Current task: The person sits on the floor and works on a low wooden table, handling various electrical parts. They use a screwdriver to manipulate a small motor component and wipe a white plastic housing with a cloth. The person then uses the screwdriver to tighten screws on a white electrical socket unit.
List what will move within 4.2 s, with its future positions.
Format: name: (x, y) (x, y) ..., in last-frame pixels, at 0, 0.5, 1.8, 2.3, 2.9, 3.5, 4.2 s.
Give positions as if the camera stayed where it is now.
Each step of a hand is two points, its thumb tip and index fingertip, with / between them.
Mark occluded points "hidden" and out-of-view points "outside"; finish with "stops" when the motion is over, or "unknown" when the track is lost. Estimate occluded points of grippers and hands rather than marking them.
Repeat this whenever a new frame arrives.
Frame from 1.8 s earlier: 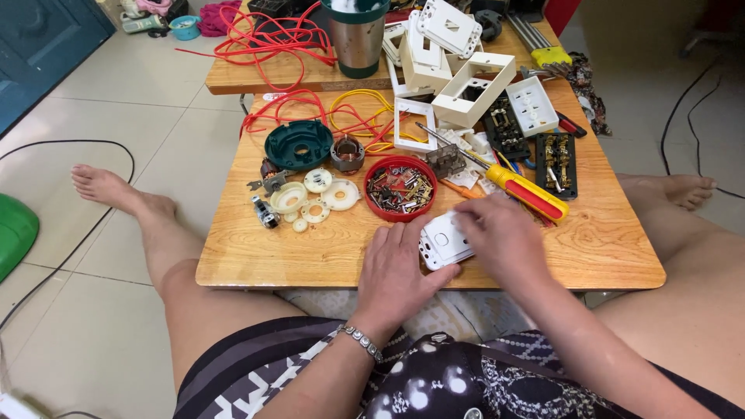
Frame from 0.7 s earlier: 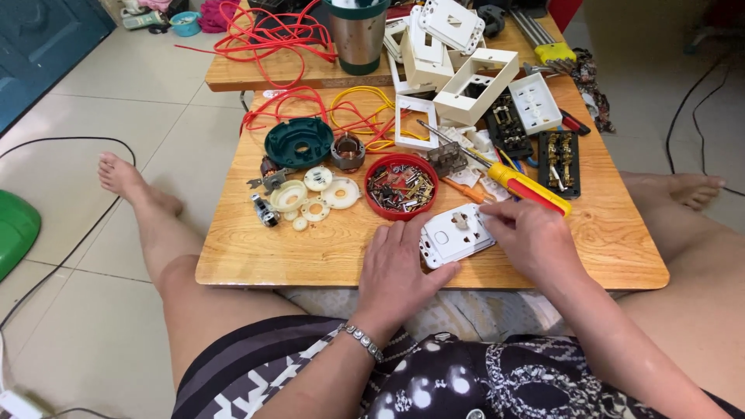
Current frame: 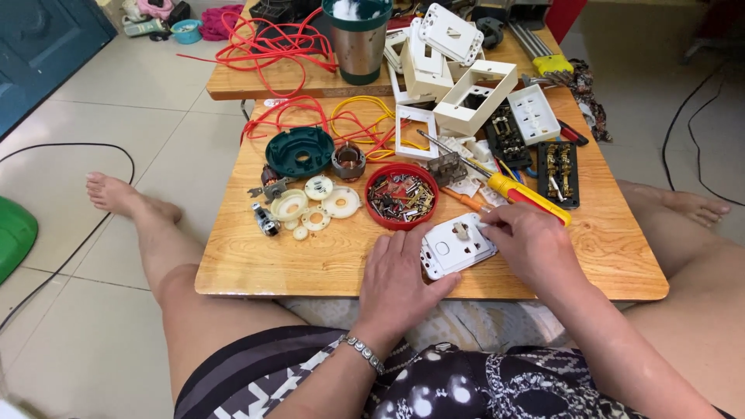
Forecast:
right hand: (492, 234)/(485, 226) (496, 232)/(497, 224) (493, 234)/(491, 216) (494, 235)/(488, 222) (499, 245)/(491, 241) (494, 246)/(489, 233) (493, 239)/(491, 227)

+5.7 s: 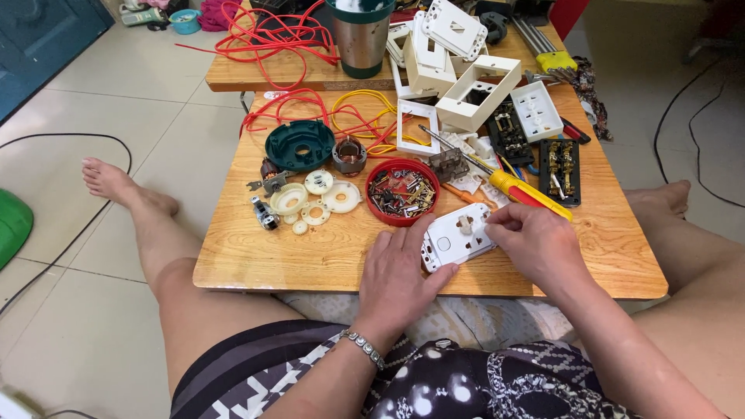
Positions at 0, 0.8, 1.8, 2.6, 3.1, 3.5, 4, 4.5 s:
small white wiping cloth: (487, 225) (489, 229) (428, 241) (437, 254) (430, 246) (434, 250) (454, 211) (463, 206)
right hand: (496, 234)/(492, 229) (496, 238)/(494, 233) (432, 258)/(429, 244) (446, 262)/(445, 261) (440, 250)/(435, 242) (438, 259)/(431, 246) (460, 217)/(458, 206) (470, 211)/(469, 206)

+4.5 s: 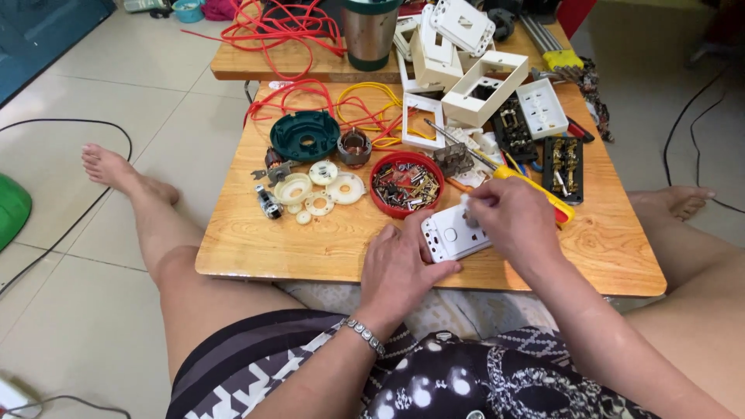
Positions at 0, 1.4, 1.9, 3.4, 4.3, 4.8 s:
small white wiping cloth: (467, 201) (425, 222) (427, 218) (471, 202) (471, 202) (480, 197)
right hand: (474, 207)/(472, 202) (434, 232)/(430, 228) (434, 228)/(433, 220) (476, 209)/(473, 202) (484, 203)/(472, 199) (485, 202)/(476, 191)

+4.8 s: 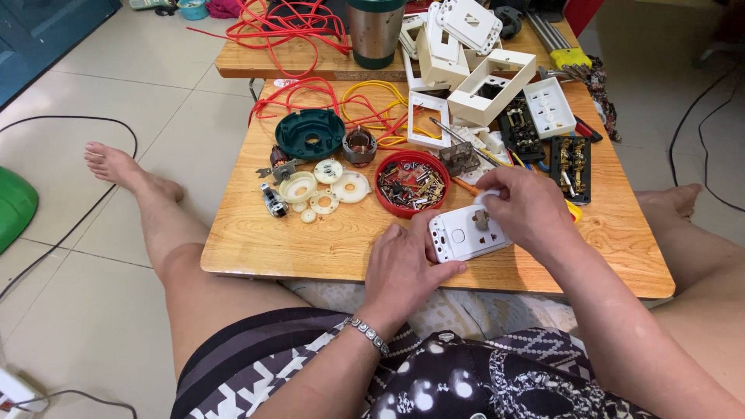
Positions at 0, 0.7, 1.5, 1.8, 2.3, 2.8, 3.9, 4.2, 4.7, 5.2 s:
small white wiping cloth: (485, 198) (481, 202) hidden hidden hidden hidden (522, 199) (500, 207) (519, 230) (509, 222)
right hand: (490, 203)/(481, 191) (490, 208)/(482, 203) (459, 213)/(449, 215) (456, 214)/(446, 217) (451, 214)/(439, 218) (455, 214)/(441, 218) (533, 209)/(521, 195) (510, 216)/(502, 204) (522, 239)/(520, 234) (512, 233)/(512, 222)

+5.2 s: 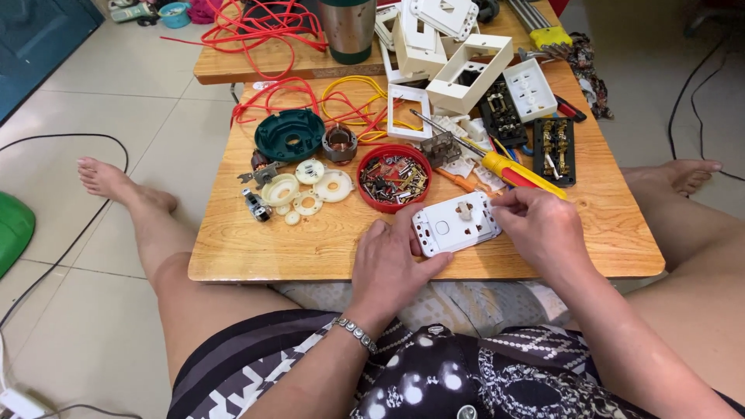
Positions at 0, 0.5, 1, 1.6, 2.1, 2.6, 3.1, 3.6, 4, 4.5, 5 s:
small white wiping cloth: (494, 209) (495, 203) (491, 215) (495, 222) (508, 216) (507, 223) (506, 218) (500, 225) (510, 207) (471, 242) (460, 245)
right hand: (498, 220)/(497, 210) (498, 211)/(494, 203) (495, 223)/(494, 213) (497, 231)/(492, 221) (510, 222)/(507, 214) (512, 228)/(501, 226) (509, 228)/(501, 218) (503, 235)/(503, 226) (517, 222)/(519, 213) (466, 252)/(466, 244) (459, 256)/(460, 248)

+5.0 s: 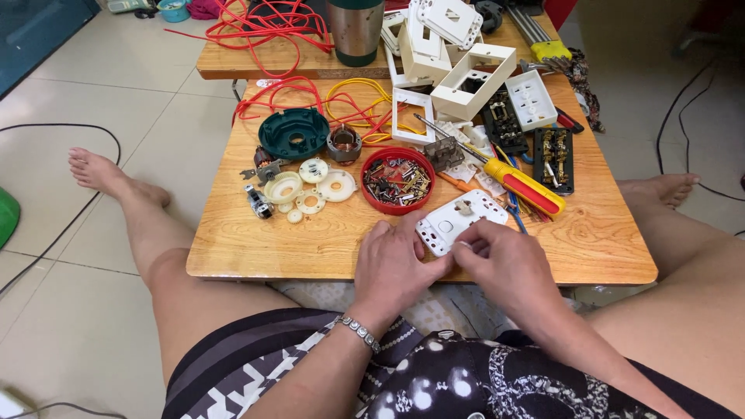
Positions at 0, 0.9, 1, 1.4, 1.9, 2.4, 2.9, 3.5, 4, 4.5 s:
small white wiping cloth: (461, 246) (470, 206) hidden hidden hidden hidden hidden hidden (466, 226) (469, 224)
right hand: (460, 256)/(460, 248) (480, 209)/(477, 204) (458, 222)/(454, 214) (467, 205)/(464, 201) (483, 220)/(479, 215) (450, 229)/(444, 223) (462, 230)/(459, 227) (456, 243)/(455, 246) (463, 227)/(463, 223) (463, 229)/(464, 225)

